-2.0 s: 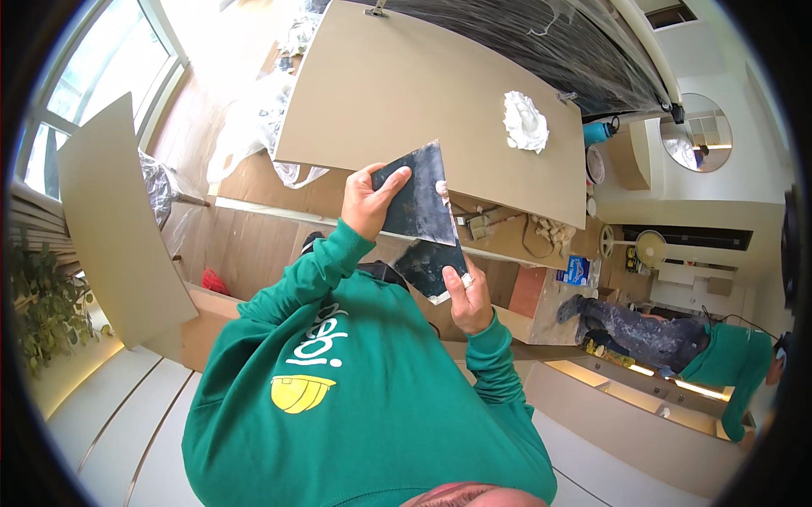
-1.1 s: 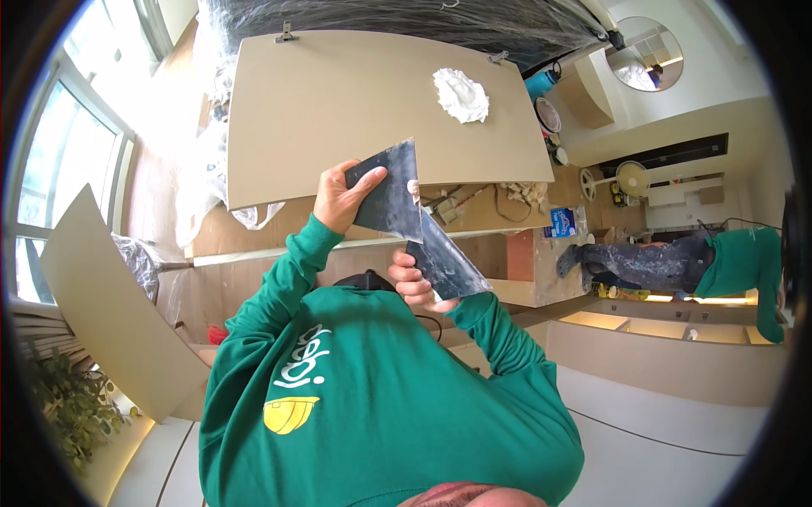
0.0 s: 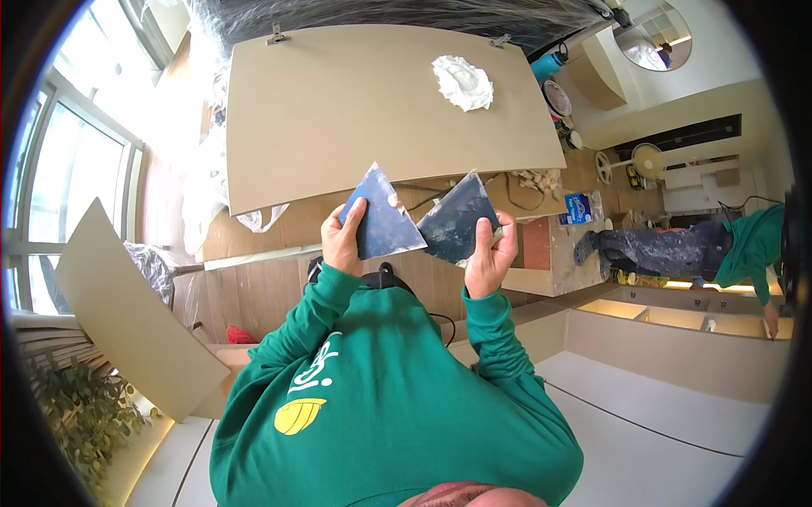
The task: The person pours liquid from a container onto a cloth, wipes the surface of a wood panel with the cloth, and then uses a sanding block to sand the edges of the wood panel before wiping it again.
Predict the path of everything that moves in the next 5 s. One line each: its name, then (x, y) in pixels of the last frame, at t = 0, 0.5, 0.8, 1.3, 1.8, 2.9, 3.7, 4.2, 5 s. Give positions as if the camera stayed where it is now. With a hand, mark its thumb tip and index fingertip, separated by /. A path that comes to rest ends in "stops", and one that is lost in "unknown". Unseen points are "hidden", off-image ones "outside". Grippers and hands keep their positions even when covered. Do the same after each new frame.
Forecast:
dark metal scraper blade: (382, 219) (342, 248) (299, 234) (287, 230) stops
dark metal scraper blade: (458, 222) (434, 244) (368, 216) (356, 211) (347, 207) (437, 132) (431, 61) (431, 60) (433, 54)
left hand: (359, 202)/(365, 203) (320, 236)/(328, 237) (289, 238)/(289, 237) (272, 235)/(264, 231) (271, 248)/(257, 240) (236, 281)/(229, 278) (211, 284)/(205, 282) (213, 285)/(207, 284) (211, 278)/(206, 276)
right hand: (482, 220)/(483, 215) (442, 240)/(445, 233) (382, 233)/(368, 222) (359, 237)/(354, 231) (351, 185)/(357, 177) (442, 125)/(435, 106) (427, 58)/(444, 43) (427, 55)/(447, 42) (422, 53)/(439, 39)

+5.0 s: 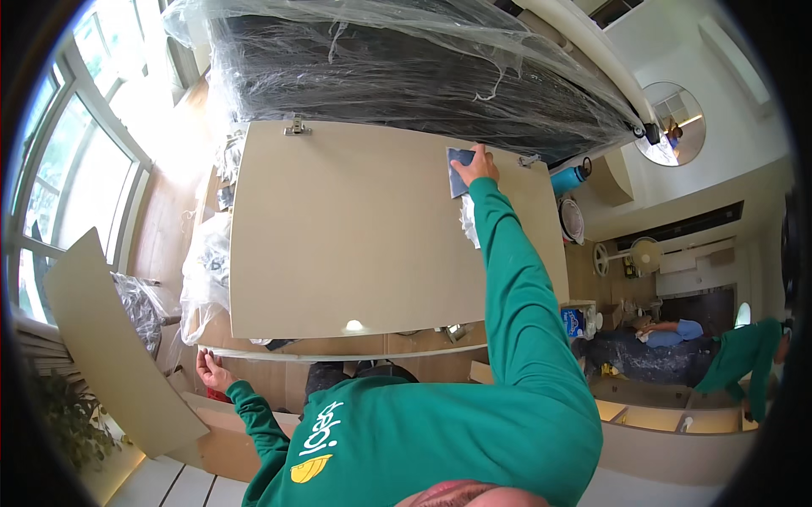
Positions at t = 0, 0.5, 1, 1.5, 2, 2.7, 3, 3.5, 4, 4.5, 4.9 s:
dark metal scraper blade: (459, 171) (360, 277) (248, 359) (244, 389) (264, 355) (332, 364) (349, 326) (375, 335) stops
crumpled white cloth: (469, 221) (469, 221) (489, 195) (345, 145) (488, 198) (534, 256) (509, 279) (536, 327) (543, 320) (512, 302) (568, 312)
beige wood panel with hinges: (393, 231) (393, 231) (393, 231) (393, 231) (393, 231) (393, 231) (393, 231) (393, 231) (393, 231) (404, 210) (416, 214)
left hand: (203, 355)/(199, 350) (225, 339)/(239, 311) (240, 367)/(241, 360) (246, 396)/(231, 399) (236, 367)/(236, 358) (307, 356)/(309, 351) (334, 319)/(339, 314) (338, 351)/(324, 342) (302, 329)/(304, 303) (306, 317)/(327, 292) (301, 323)/(324, 297)
right hand: (448, 165)/(467, 151) (355, 274)/(355, 241) (447, 202)/(455, 177) (325, 152)/(334, 123) (470, 204)/(483, 178) (515, 258)/(526, 235) (497, 279)/(505, 257) (541, 316)/(539, 308) (541, 321)/(547, 306) (516, 301)/(520, 289) (545, 303)/(550, 294)

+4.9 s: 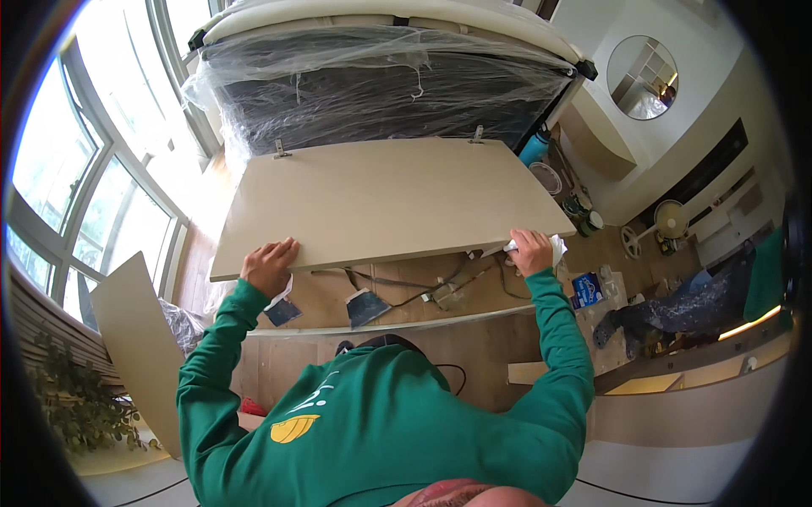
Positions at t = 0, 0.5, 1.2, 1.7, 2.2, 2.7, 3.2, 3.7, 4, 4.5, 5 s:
crumpled white cloth: (543, 247) (576, 170) (582, 131) (596, 119) (590, 132) (585, 124) (483, 86) (238, 93) (169, 114) (497, 247) (440, 294)
beige wood panel with hinges: (391, 203) (392, 172) (395, 161) (399, 153) (408, 150) (408, 154) (341, 142) (319, 139) (375, 128) (361, 155) (351, 163)
left hand: (282, 269)/(295, 243) (251, 211)/(270, 188) (268, 171)/(252, 148) (312, 150)/(277, 142) (302, 149)/(274, 140) (301, 147)/(273, 137) (181, 155)/(119, 156) (193, 146)/(189, 136) (190, 150)/(189, 139) (178, 173)/(184, 168) (154, 207)/(177, 187)
right hand: (516, 244)/(514, 231) (549, 179)/(547, 162) (565, 144)/(560, 124) (594, 122)/(607, 100) (581, 140)/(580, 116) (569, 137)/(569, 104) (468, 88)/(452, 60) (244, 107)/(223, 82) (188, 141)/(162, 119) (513, 253)/(518, 229) (422, 301)/(421, 289)

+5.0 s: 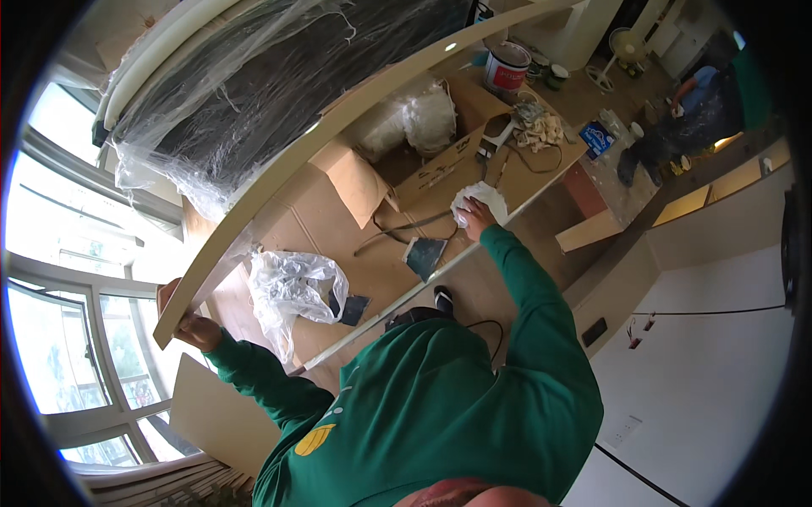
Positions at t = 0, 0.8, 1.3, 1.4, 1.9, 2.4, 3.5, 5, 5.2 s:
dark metal scraper blade: (424, 256) (433, 259) (567, 184) (600, 157) (617, 55) (606, 48) stops
beige wood panel with hinges: (324, 137) (379, 146) (428, 122) (430, 117) (426, 110) (417, 111) (409, 118) (403, 123) (402, 124)
left hand: (178, 324)/(182, 283) (208, 335)/(204, 298) (204, 340)/(195, 317) (203, 346)/(192, 320) (190, 337)/(186, 311) (187, 339)/(189, 303) (188, 345)/(187, 326) (192, 349)/(190, 344) (191, 352)/(189, 348)
right hand: (464, 221)/(457, 211) (428, 249)/(426, 239) (576, 179)/(580, 164) (604, 143)/(605, 134) (603, 34)/(610, 39) (589, 29)/(600, 34) (581, 29)/(596, 34) stops

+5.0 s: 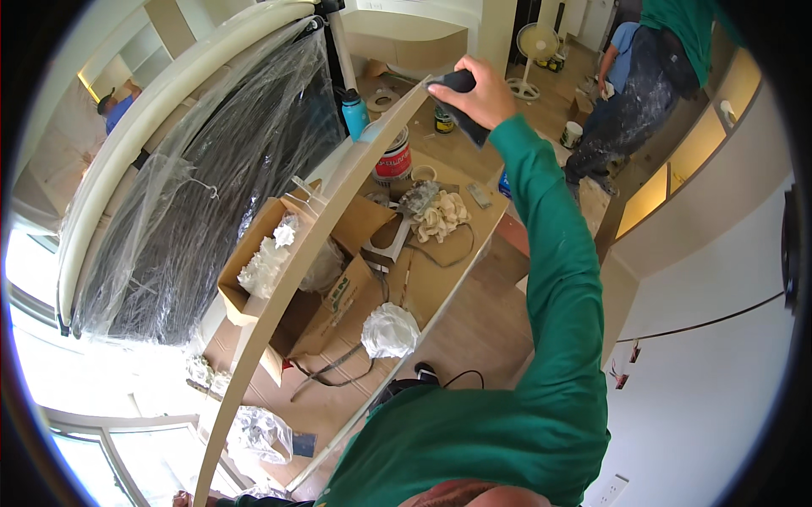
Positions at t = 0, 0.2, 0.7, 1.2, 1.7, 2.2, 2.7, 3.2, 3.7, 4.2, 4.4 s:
left hand: (189, 488)/(184, 487) (188, 489)/(185, 490) (187, 491)/(185, 492) (189, 494)/(188, 497) (189, 496)/(187, 500) (188, 501)/(188, 506) (188, 506)/outside stops
right hand: (430, 90)/(457, 78) (428, 92)/(455, 78) (426, 93)/(453, 77) (427, 93)/(453, 77) (429, 93)/(456, 78) (429, 95)/(456, 80) (429, 91)/(460, 78) (423, 102)/(454, 85) (423, 104)/(452, 86) (423, 105)/(451, 88) (428, 97)/(456, 82)

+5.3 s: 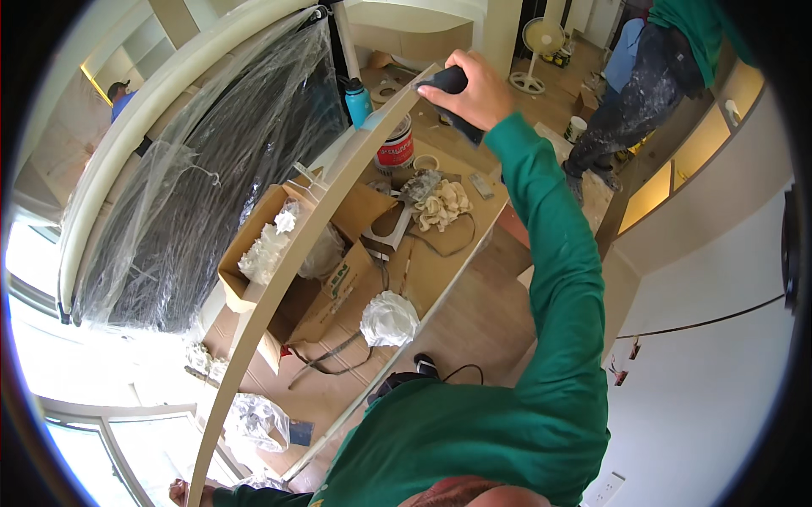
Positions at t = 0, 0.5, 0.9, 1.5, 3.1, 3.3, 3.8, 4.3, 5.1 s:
dark metal scraper blade: (450, 99) (443, 104) (444, 105) (436, 117) (421, 131) (414, 137) (431, 124) (420, 132) (412, 137)
left hand: (182, 497)/(184, 502) (181, 496)/(184, 502) (180, 496)/(184, 503) (179, 495)/(185, 502) (181, 500)/(178, 482) outside/(177, 485) outside/(182, 489) outside/(181, 489) (188, 505)/(185, 495)
right hand: (422, 90)/(450, 71) (417, 99)/(444, 76) (415, 102)/(443, 79) (409, 114)/(440, 90) (390, 131)/(423, 101) (384, 140)/(417, 107) (398, 116)/(433, 93) (387, 127)/(420, 99) (379, 136)/(414, 105)

